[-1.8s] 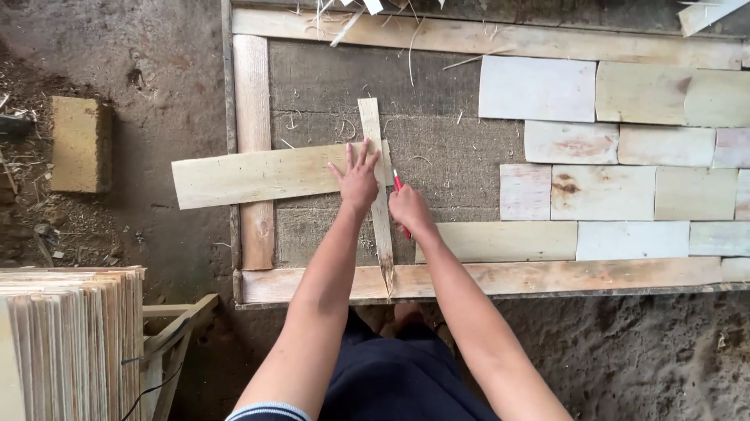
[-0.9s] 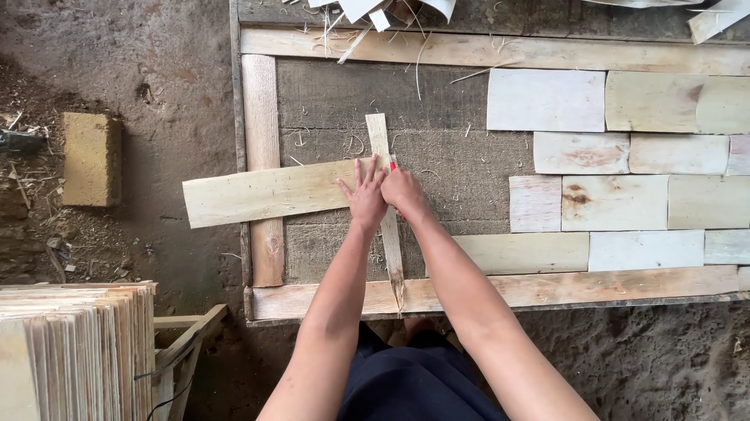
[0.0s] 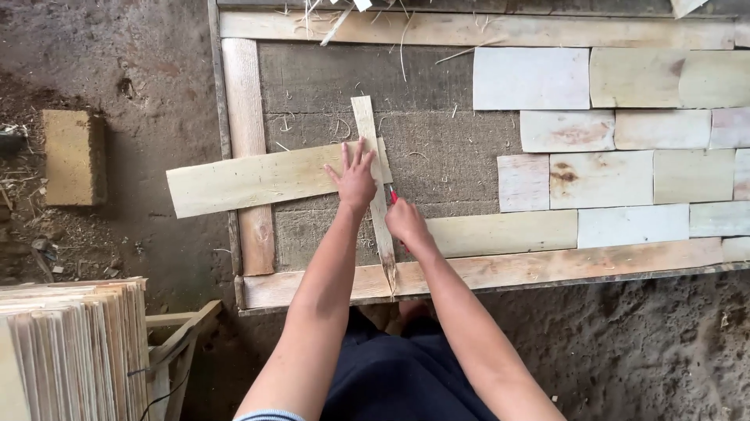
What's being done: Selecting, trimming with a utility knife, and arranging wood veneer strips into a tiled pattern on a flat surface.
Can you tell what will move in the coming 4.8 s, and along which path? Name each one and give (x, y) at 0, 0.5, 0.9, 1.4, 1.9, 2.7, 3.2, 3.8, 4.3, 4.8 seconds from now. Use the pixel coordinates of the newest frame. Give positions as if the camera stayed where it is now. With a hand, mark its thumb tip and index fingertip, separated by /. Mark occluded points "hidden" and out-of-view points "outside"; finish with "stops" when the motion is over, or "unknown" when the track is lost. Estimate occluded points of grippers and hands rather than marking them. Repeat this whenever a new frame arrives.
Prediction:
red utility knife: (394, 199) (385, 151) (384, 153) (386, 157) (379, 153) (377, 152) (386, 197) (388, 170) (381, 154) (379, 150)
right hand: (394, 211)/(394, 217) (384, 162)/(386, 167) (382, 164)/(384, 172) (384, 166)/(385, 176) (377, 162)/(379, 173) (375, 165)/(378, 175) (388, 213)/(388, 213) (388, 178)/(388, 187) (379, 164)/(378, 173) (378, 167)/(378, 173)

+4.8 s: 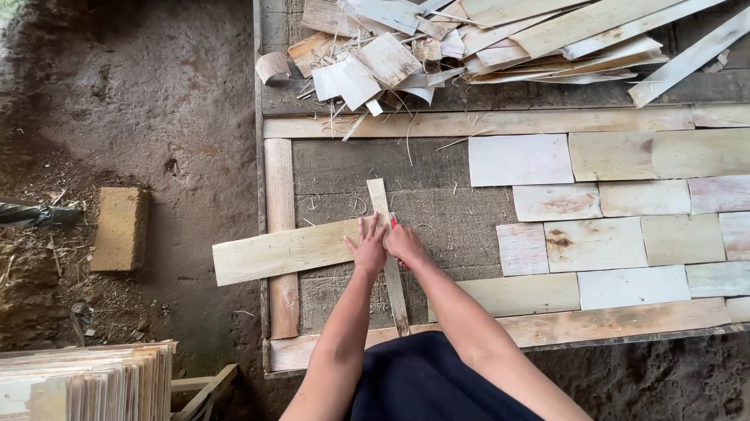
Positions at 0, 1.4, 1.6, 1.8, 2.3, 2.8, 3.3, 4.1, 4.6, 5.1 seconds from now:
red utility knife: (394, 223) (429, 235) (445, 215) (420, 243) (416, 264) (424, 272) (438, 271) (443, 260) stops
wide yellowish veneer strip: (302, 249) (310, 246) (312, 247) (314, 248) (314, 260) (320, 265) (335, 274) stops
narrow pointed wood strip: (389, 258) (408, 214) (416, 204) stops
left hand: (387, 253)/(387, 226) (368, 257)/(359, 214) (365, 259)/(362, 213) (362, 267)/(363, 215) (377, 283)/(368, 224) (379, 294)/(379, 235) (395, 300)/(392, 240) (402, 302)/(399, 244) (404, 307)/(400, 245) (403, 298)/(395, 238)
right hand: (393, 238)/(394, 243) (423, 253)/(432, 237) (426, 231)/(437, 224) (404, 247)/(411, 246) (398, 257)/(403, 260) (409, 261)/(414, 270) (418, 257)/(424, 265) (427, 249)/(432, 258) (424, 248)/(427, 254) (422, 247)/(426, 255)

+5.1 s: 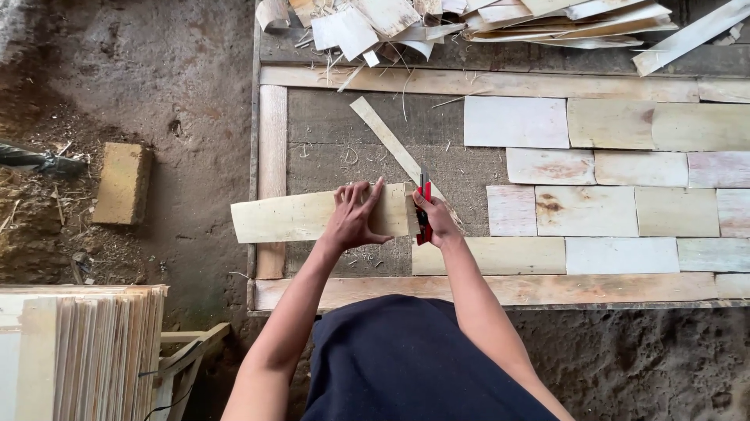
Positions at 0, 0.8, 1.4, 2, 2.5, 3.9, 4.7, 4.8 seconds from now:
red utility knife: (424, 208) (421, 214) (408, 209) (376, 165) (373, 164) (382, 198) (413, 213) (412, 207)
wide yellowish veneer strip: (323, 215) (296, 199) (290, 196) (288, 197) (290, 199) (290, 198) (295, 196) (299, 194)
left hand: (386, 242)/(382, 180) (353, 175)/(356, 161) (354, 182)/(349, 152) (356, 202)/(354, 171) (358, 203)/(355, 172) (356, 204)/(355, 173) (357, 213)/(358, 162) (359, 217)/(364, 166)
right hand: (408, 189)/(411, 200) (418, 189)/(409, 202) (399, 197)/(397, 199) (373, 177)/(378, 180) (371, 178)/(377, 179) (382, 211)/(385, 213) (404, 206)/(404, 211) (393, 203)/(400, 208)

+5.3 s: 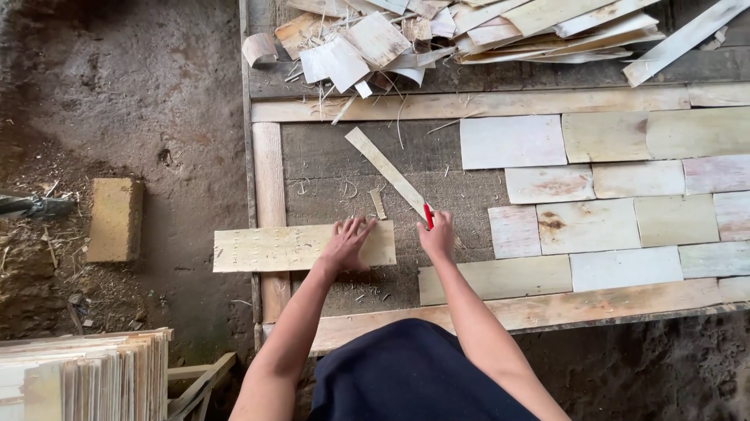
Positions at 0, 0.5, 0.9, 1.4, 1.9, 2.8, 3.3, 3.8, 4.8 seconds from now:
red utility knife: (429, 218) (423, 214) (399, 221) (384, 232) (356, 234) (404, 243) (487, 238) (535, 234) (536, 196)
wide yellowish veneer strip: (305, 248) (302, 247) (298, 241) (275, 239) (266, 234) (295, 247) (384, 221) (419, 229) (420, 199)
narrow pointed wood strip: (401, 185) (396, 181) (379, 190) (391, 207) (356, 199) (317, 219) stops
left hand: (366, 273)/(375, 221) (367, 273)/(373, 223) (357, 258)/(360, 215) (331, 240)/(320, 198) (321, 234)/(307, 192) (364, 263)/(371, 220) (374, 270)/(364, 230) (402, 215)/(402, 213) (425, 224)/(425, 178)
right hand: (418, 225)/(428, 216) (424, 224)/(424, 215) (399, 233)/(400, 229) (381, 247)/(384, 232) (352, 244)/(350, 231) (385, 239)/(394, 238) (472, 231)/(477, 223) (524, 219)/(521, 228) (523, 196)/(521, 193)

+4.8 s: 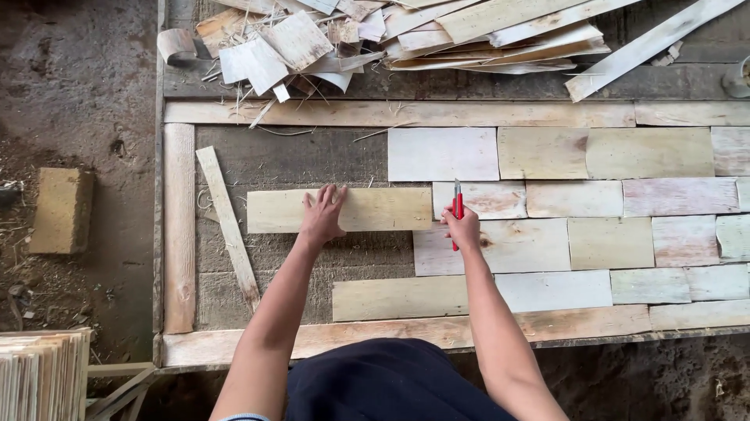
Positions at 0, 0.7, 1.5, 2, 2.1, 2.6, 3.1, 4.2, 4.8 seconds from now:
red utility knife: (457, 213) (450, 197) (452, 197) (454, 198) (454, 199) (454, 198) (455, 199) (455, 200) (485, 235)
left hand: (343, 236)/(346, 188) (348, 228)/(350, 180) (350, 227)/(351, 183) (349, 228)/(351, 185) (349, 228)/(351, 184) (350, 228)/(352, 185) (349, 229)/(351, 185) (354, 231)/(354, 188) (415, 256)/(412, 243)
right hand: (443, 212)/(444, 209) (439, 207)/(441, 200) (440, 212)/(445, 198) (435, 217)/(452, 190) (435, 218)/(452, 191) (436, 218)/(452, 191) (437, 220)/(453, 191) (437, 220)/(453, 193) (474, 245)/(474, 242)

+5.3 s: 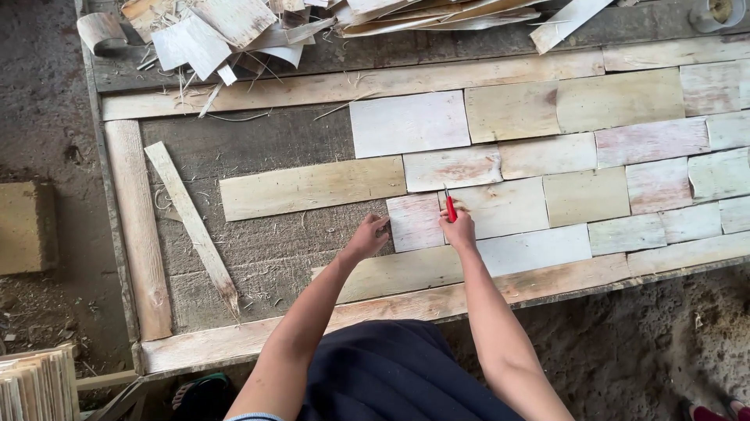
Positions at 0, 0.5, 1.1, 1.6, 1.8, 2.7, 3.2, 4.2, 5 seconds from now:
red utility knife: (450, 208) (451, 209) (451, 209) (452, 208) (451, 208) (434, 196) (416, 170) (417, 171) (416, 212)
left hand: (388, 238)/(389, 219) (387, 240)/(389, 218) (388, 240)/(390, 218) (389, 241)/(390, 218) (389, 241)/(390, 218) (268, 218)/(230, 202) (262, 224)/(218, 201) (260, 219)/(225, 198) (227, 250)/(197, 247)
right hand: (440, 218)/(440, 213) (440, 221)/(440, 216) (439, 220)/(440, 216) (440, 220)/(441, 215) (440, 220)/(442, 215) (424, 206)/(423, 201) (408, 180)/(407, 177) (406, 184)/(408, 181) (404, 218)/(406, 217)

